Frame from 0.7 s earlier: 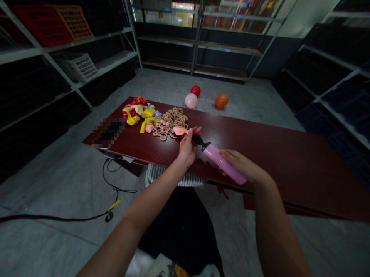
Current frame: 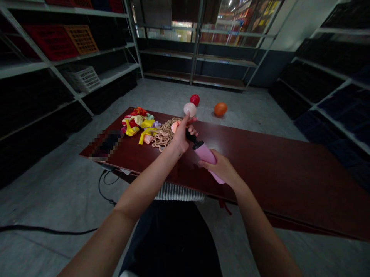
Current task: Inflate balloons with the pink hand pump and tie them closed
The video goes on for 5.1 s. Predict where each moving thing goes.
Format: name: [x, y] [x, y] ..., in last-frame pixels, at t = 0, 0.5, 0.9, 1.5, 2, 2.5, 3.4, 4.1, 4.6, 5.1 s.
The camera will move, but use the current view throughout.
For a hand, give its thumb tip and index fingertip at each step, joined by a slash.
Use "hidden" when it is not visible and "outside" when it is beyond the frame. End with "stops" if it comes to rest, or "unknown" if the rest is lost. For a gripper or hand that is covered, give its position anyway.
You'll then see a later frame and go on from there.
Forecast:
pink hand pump: [204, 154] [197, 135] [201, 136] [192, 134] [198, 129] [205, 129] [205, 128] [206, 128] [209, 126] [212, 129]
peach printed balloon: [176, 126] [182, 99] [192, 96] [155, 83] [174, 64] [203, 77] [164, 33] [200, 66] outside [263, 29]
left hand: [188, 109]/[196, 119] [203, 94]/[199, 107] [211, 93]/[207, 109] [168, 77]/[168, 92] [186, 70]/[183, 87] [212, 87]/[207, 100] [184, 49]/[184, 68] [215, 78]/[208, 97] [233, 7]/[221, 37] [247, 64]/[240, 82]
right hand: [199, 162]/[202, 153] [190, 139]/[195, 135] [193, 139]/[199, 136] [188, 144]/[191, 134] [193, 138]/[198, 130] [198, 136]/[203, 129] [197, 138]/[204, 129] [198, 136]/[204, 127] stops

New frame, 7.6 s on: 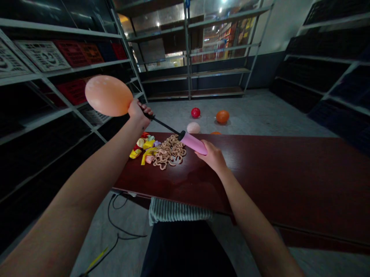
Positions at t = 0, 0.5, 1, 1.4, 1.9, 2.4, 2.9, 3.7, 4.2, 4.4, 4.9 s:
pink hand pump: [190, 142] [198, 139] [197, 139] [190, 143] [194, 138] [196, 139] [187, 142] [200, 137] [192, 141] [193, 142] [197, 141]
peach printed balloon: [109, 95] [157, 97] [156, 101] [115, 90] [129, 74] [158, 99] [120, 92] [175, 75] [144, 92] [121, 89] [117, 63]
left hand: [140, 99]/[139, 105] [177, 103]/[177, 114] [179, 108]/[178, 118] [147, 98]/[146, 106] [156, 82]/[160, 94] [180, 104]/[182, 116] [149, 101]/[148, 109] [196, 94]/[195, 109] [171, 104]/[170, 117] [155, 99]/[154, 112] [159, 76]/[163, 94]
right hand: [197, 152]/[199, 141] [201, 151]/[204, 143] [198, 150]/[202, 142] [194, 153]/[197, 143] [195, 150]/[199, 143] [195, 149]/[199, 143] [191, 154]/[193, 145] [196, 148]/[201, 146] [193, 151]/[197, 145] [196, 152]/[199, 145] [196, 152]/[200, 149]

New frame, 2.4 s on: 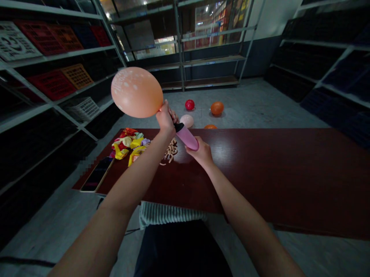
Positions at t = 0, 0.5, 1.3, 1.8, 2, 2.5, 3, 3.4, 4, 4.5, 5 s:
pink hand pump: [186, 136] [176, 140] [191, 133] [181, 139] [183, 141] [186, 140] [191, 138] [184, 139] [189, 142] [194, 137] [196, 146]
peach printed balloon: [137, 92] [86, 84] [154, 61] [117, 83] [84, 80] [67, 42] [146, 83] [115, 75] [74, 34] [146, 88] [120, 115]
left hand: [165, 97]/[169, 111] [128, 94]/[127, 105] [182, 85]/[182, 103] [154, 98]/[153, 114] [133, 92]/[133, 108] [133, 62]/[140, 85] [179, 97]/[179, 113] [156, 90]/[156, 105] [138, 63]/[144, 86] [180, 101]/[180, 116] [155, 116]/[152, 123]
right hand: [186, 147]/[191, 140] [181, 152]/[184, 143] [187, 145]/[193, 143] [184, 149]/[188, 143] [187, 150]/[191, 142] [187, 150]/[192, 146] [189, 147]/[195, 144] [185, 151]/[190, 142] [190, 150]/[194, 144] [194, 148]/[200, 143] [205, 159]/[211, 148]

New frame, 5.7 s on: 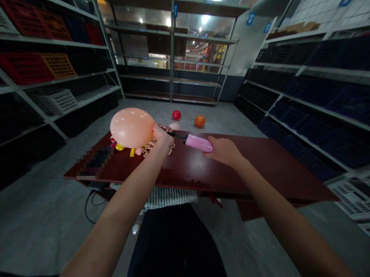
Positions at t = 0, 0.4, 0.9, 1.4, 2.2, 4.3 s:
pink hand pump: [196, 142] [186, 139] [206, 147] [192, 153] [185, 145] [185, 144]
peach printed balloon: [132, 128] [133, 119] [124, 117] [148, 104] [154, 102] hidden
left hand: [160, 122]/[160, 128] [163, 119]/[161, 125] [156, 117]/[154, 121] [170, 115]/[165, 121] [171, 113]/[165, 113] unknown
right hand: [204, 152]/[208, 144] [193, 149]/[198, 141] [211, 158]/[214, 149] [192, 156]/[192, 162] [189, 144]/[181, 146] [189, 143]/[180, 146]

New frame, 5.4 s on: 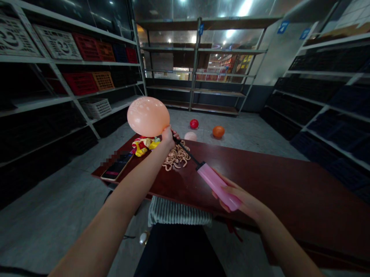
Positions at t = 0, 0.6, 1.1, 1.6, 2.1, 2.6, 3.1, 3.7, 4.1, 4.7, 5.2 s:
pink hand pump: [214, 181] [201, 161] [193, 154] [198, 156] [201, 155] [198, 157] [200, 156] [200, 154] [197, 157] [203, 154] [199, 155]
peach printed balloon: [149, 116] [155, 118] [132, 132] [120, 122] [153, 133] [138, 128] [127, 109] [157, 116] [132, 119] [144, 109] [155, 120]
left hand: [172, 126]/[171, 130] [180, 128]/[179, 134] [160, 127]/[166, 135] [151, 116]/[156, 128] [176, 129]/[182, 141] [165, 128]/[166, 136] [156, 114]/[160, 124] [182, 128]/[185, 136] [162, 124]/[164, 132] [170, 116]/[173, 125] [181, 128]/[181, 137]
right hand: [220, 185]/[213, 171] [202, 166]/[199, 150] [198, 162]/[198, 151] [204, 164]/[204, 155] [206, 164]/[207, 155] [203, 164]/[204, 156] [203, 164]/[205, 155] [203, 162]/[206, 155] [199, 164]/[202, 156] [204, 162]/[207, 155] [201, 163]/[204, 156]

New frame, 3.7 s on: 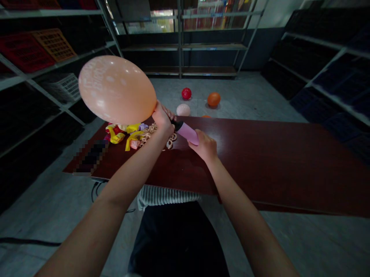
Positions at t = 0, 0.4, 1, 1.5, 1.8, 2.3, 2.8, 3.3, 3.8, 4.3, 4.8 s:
pink hand pump: [187, 132] [182, 137] [189, 133] [184, 134] [182, 138] [188, 133] [191, 130] [181, 138] [183, 136] [190, 131] [193, 130]
peach printed balloon: [117, 90] [76, 99] [89, 79] [115, 96] [82, 96] [25, 27] [121, 79] [68, 91] [3, 42] [62, 29] [125, 60]
left hand: [160, 102]/[163, 113] [130, 101]/[134, 112] [138, 87]/[144, 100] [158, 103]/[159, 115] [137, 102]/[138, 113] [121, 62]/[128, 86] [169, 89]/[172, 109] [127, 96]/[132, 112] [101, 67]/[115, 92] [129, 52]/[137, 74] [170, 86]/[175, 104]
right hand: [191, 141]/[194, 132] [187, 143]/[190, 134] [192, 140]/[195, 133] [189, 142]/[192, 134] [187, 144]/[190, 135] [189, 141]/[193, 133] [191, 140]/[196, 131] [185, 145]/[188, 135] [186, 144]/[190, 134] [190, 141]/[194, 132] [191, 139]/[197, 132]

